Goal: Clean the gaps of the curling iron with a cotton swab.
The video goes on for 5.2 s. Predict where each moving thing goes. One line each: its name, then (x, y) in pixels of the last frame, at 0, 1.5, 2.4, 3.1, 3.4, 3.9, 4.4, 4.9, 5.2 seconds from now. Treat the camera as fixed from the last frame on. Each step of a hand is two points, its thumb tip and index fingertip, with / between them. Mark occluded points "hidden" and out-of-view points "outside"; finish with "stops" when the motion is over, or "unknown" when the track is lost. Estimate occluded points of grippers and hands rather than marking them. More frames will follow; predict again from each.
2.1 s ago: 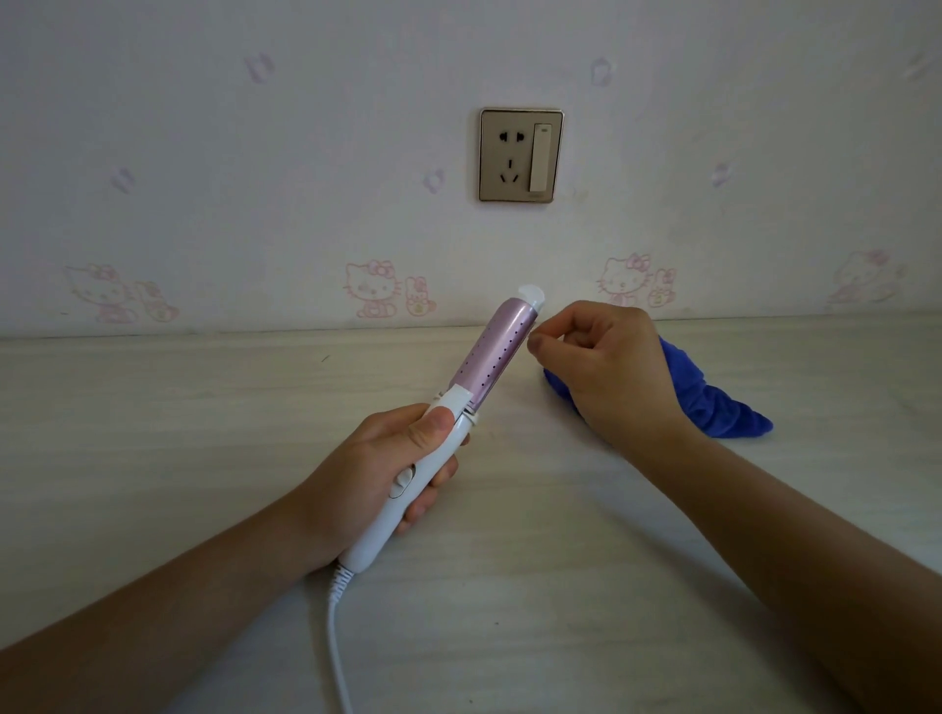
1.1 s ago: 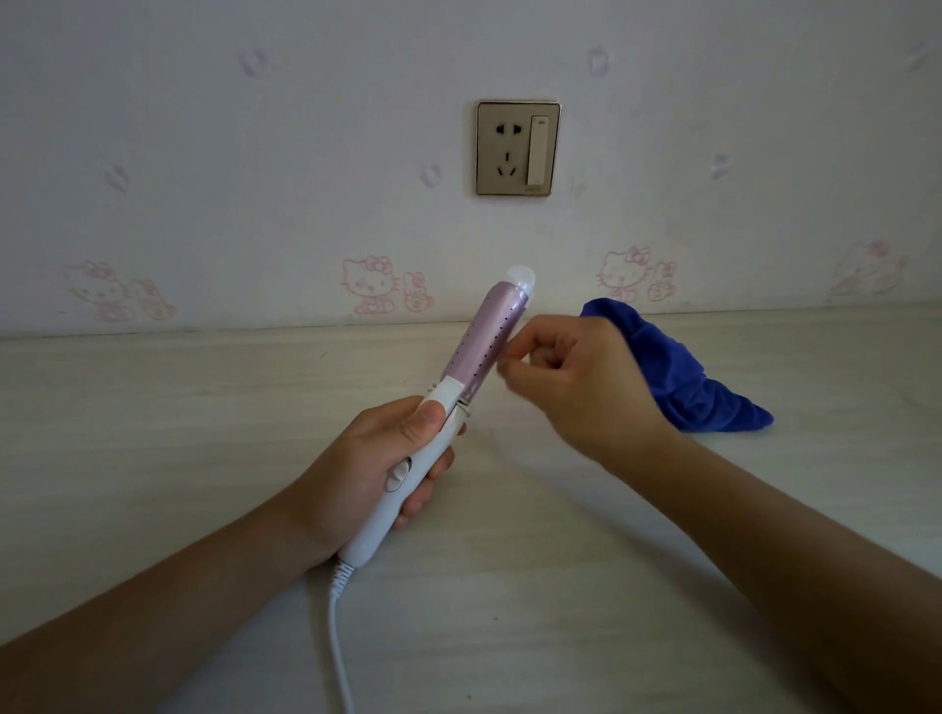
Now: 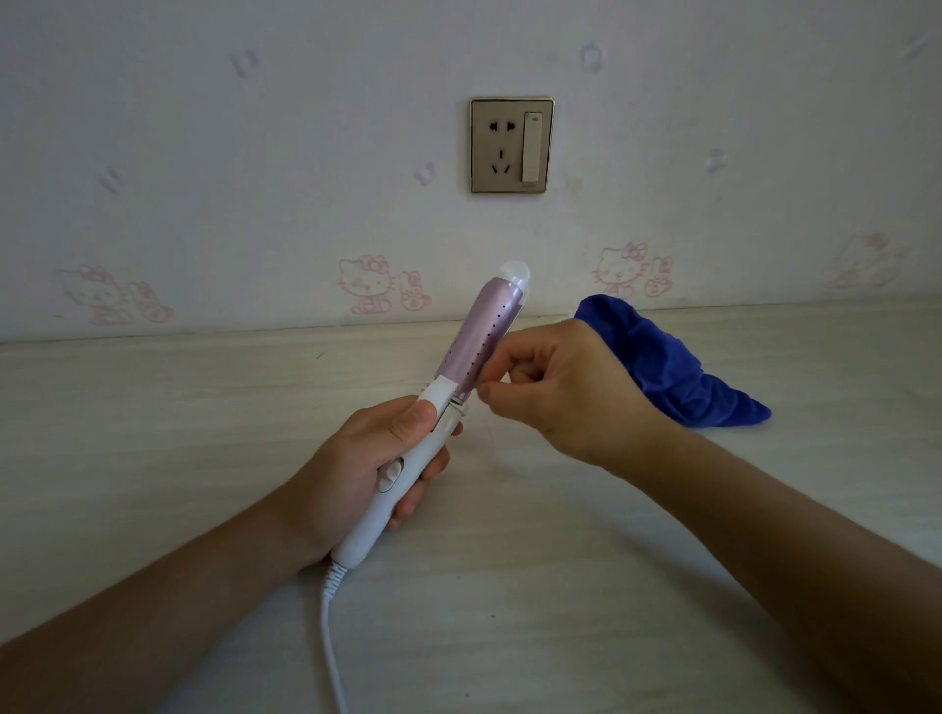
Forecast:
pink and white curling iron with cord: (434, 411) (438, 419) (424, 412) (419, 412) (432, 413) (436, 415) (428, 413) (420, 409) (410, 409)
cotton swab: (475, 384) (518, 339) (474, 376) (467, 385) (468, 404) (475, 398) (499, 349) (464, 391) (509, 329)
left hand: (432, 405)/(458, 438) (427, 406)/(465, 442) (412, 401)/(455, 438) (403, 389)/(455, 432) (423, 403)/(463, 438) (426, 399)/(468, 441) (418, 397)/(454, 442) (411, 389)/(455, 436) (390, 375)/(450, 434)
right hand: (486, 387)/(482, 393) (532, 341)/(525, 349) (488, 383)/(484, 389) (485, 391)/(479, 396) (478, 411)/(480, 418) (489, 395)/(483, 404) (507, 357)/(504, 365) (473, 398)/(468, 406) (532, 344)/(525, 349)

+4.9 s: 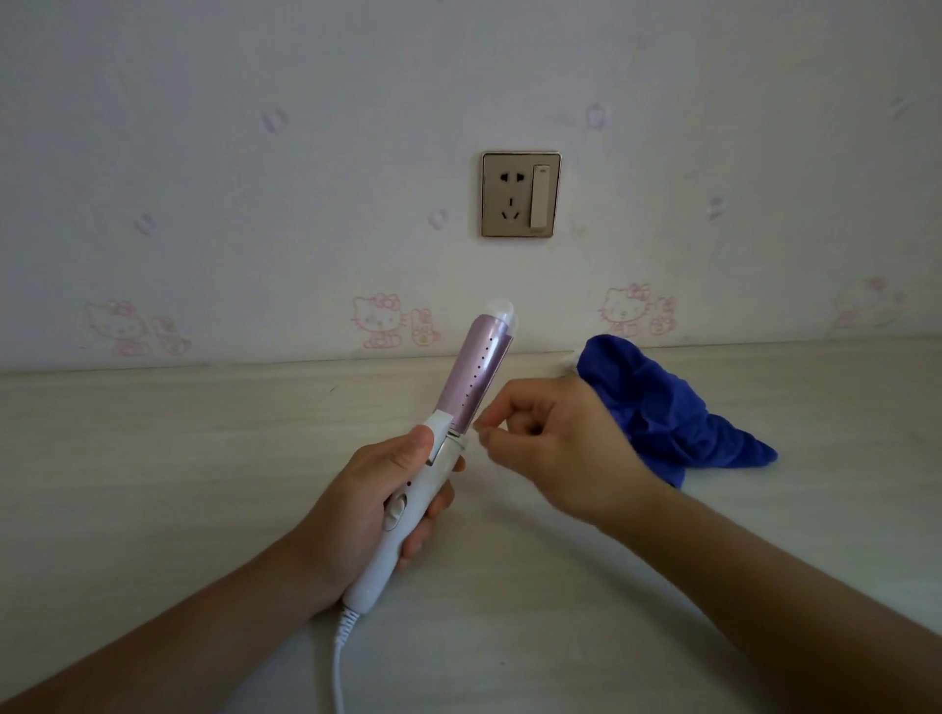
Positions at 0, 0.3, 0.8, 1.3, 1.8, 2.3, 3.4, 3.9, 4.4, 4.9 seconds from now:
pink and white curling iron with cord: (434, 448) (425, 447) (386, 417) (397, 417) (407, 423) (435, 456) (459, 462) (444, 451) (449, 461) (439, 454)
cotton swab: (477, 430) (523, 369) (496, 382) (498, 382) (506, 374) (514, 355) (539, 378) (501, 403) (528, 374) (498, 405)
left hand: (427, 429)/(468, 474) (406, 414)/(462, 472) (377, 379)/(427, 425) (387, 381)/(433, 449) (384, 378)/(441, 448) (414, 416)/(476, 474) (455, 436)/(476, 484) (453, 445)/(445, 476) (448, 440)/(462, 485) (435, 433)/(457, 472)
right hand: (485, 437)/(481, 445) (542, 384)/(536, 389) (518, 394)/(516, 403) (521, 392)/(518, 401) (525, 385)/(520, 392) (528, 365)/(521, 370) (534, 385)/(532, 395) (502, 402)/(496, 413) (535, 375)/(528, 376) (500, 401)/(494, 404)

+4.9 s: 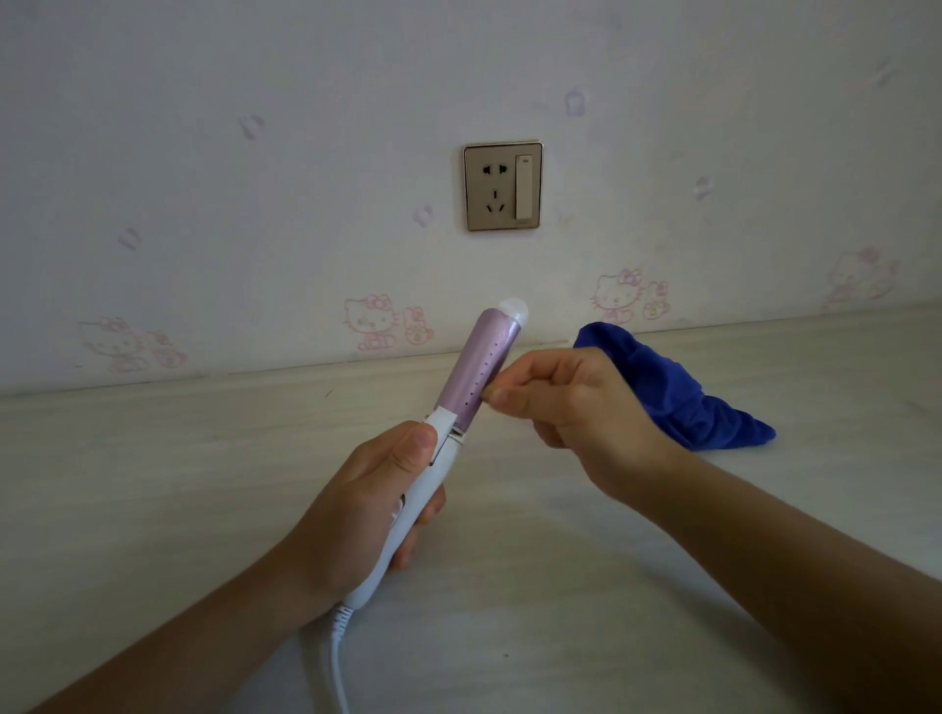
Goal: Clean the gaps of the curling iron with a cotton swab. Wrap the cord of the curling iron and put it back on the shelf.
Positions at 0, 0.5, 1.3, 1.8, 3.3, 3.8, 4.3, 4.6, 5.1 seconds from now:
pink and white curling iron with cord: (434, 449) (438, 442) (445, 412) (480, 461) (459, 579) (436, 434) (417, 614) (400, 446) (358, 559)
cotton swab: (481, 396) (519, 353) (540, 380) (654, 649) stops
left hand: (428, 428)/(455, 466) (417, 406)/(460, 473) (432, 381)/(457, 436) (454, 485)/(478, 489) (376, 690)/(442, 597) (399, 499)/(426, 450) (284, 697)/(396, 613) (333, 508)/(404, 458) (92, 701)/(194, 674)
right hand: (493, 393)/(487, 396) (532, 359)/(528, 360) (553, 400)/(545, 401) (627, 556)/(589, 481) (631, 443)/(649, 460) (454, 599)/(498, 620) (602, 427)/(612, 446) (479, 598)/(536, 612) (532, 469)/(547, 520)

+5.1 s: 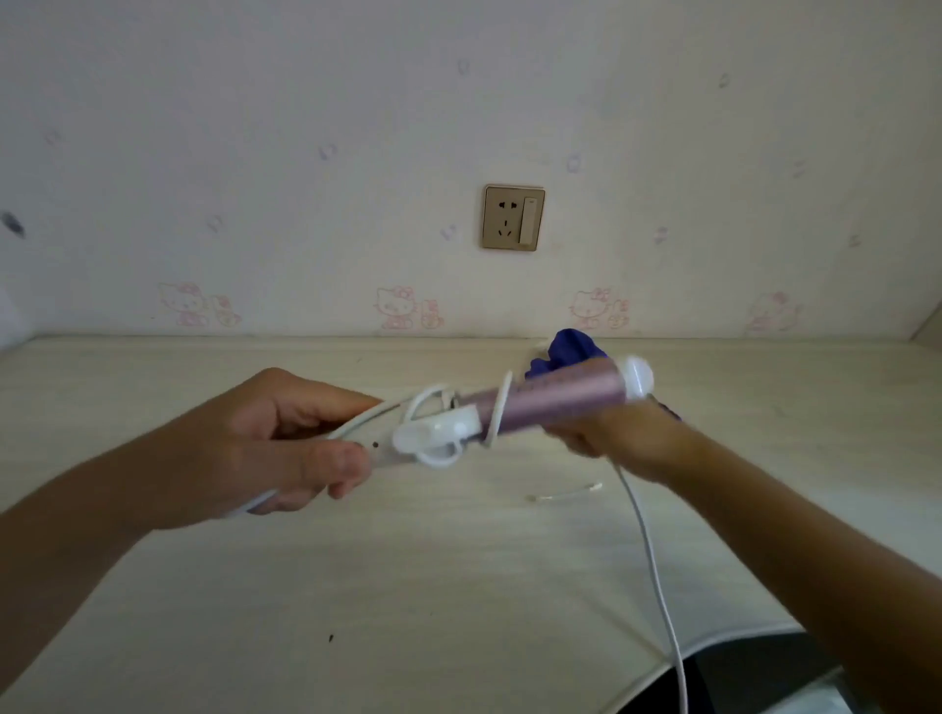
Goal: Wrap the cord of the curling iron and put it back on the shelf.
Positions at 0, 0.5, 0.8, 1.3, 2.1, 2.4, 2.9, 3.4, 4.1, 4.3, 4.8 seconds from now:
pink and white curling iron with cord: (434, 433) (426, 468) (410, 405) (427, 389) (441, 509) (461, 470) (531, 417) (615, 503) (657, 554) (666, 521) (591, 520)
left hand: (365, 454)/(364, 471) (378, 478)/(377, 498) (364, 435)/(350, 458) (376, 422)/(363, 447) (399, 511)/(391, 531) (401, 494)/(419, 516) (516, 470)/(530, 424) (457, 567)/(432, 502) (477, 642)/(429, 526) (479, 630)/(422, 509) (464, 608)/(405, 543)
right hand: (514, 405)/(520, 426) (523, 407)/(543, 417) (482, 465)/(509, 496) (520, 446)/(555, 495) (492, 502)/(535, 517) (542, 446)/(565, 470) (496, 413)/(503, 408) (586, 514)/(594, 482) (613, 531)/(616, 499) (626, 514)/(621, 461) (581, 530)/(579, 513)

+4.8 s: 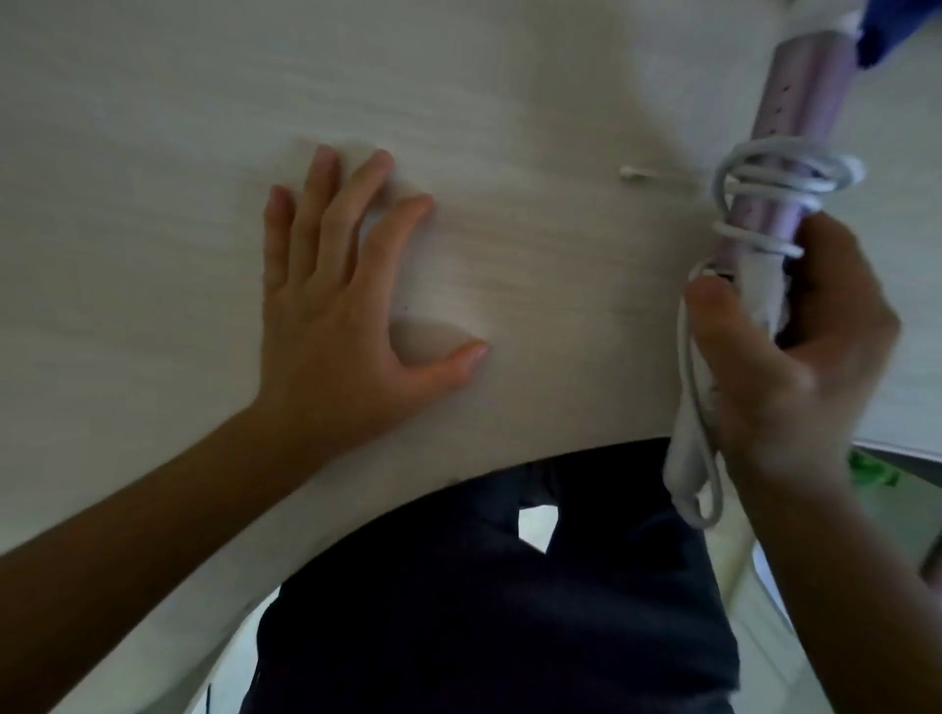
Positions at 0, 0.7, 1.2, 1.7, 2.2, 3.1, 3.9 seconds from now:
pink and white curling iron with cord: (751, 280) outside hidden hidden hidden hidden outside
left hand: (476, 338)/(409, 214) outside/(764, 690) unknown
right hand: (719, 292)/(735, 255) outside unknown

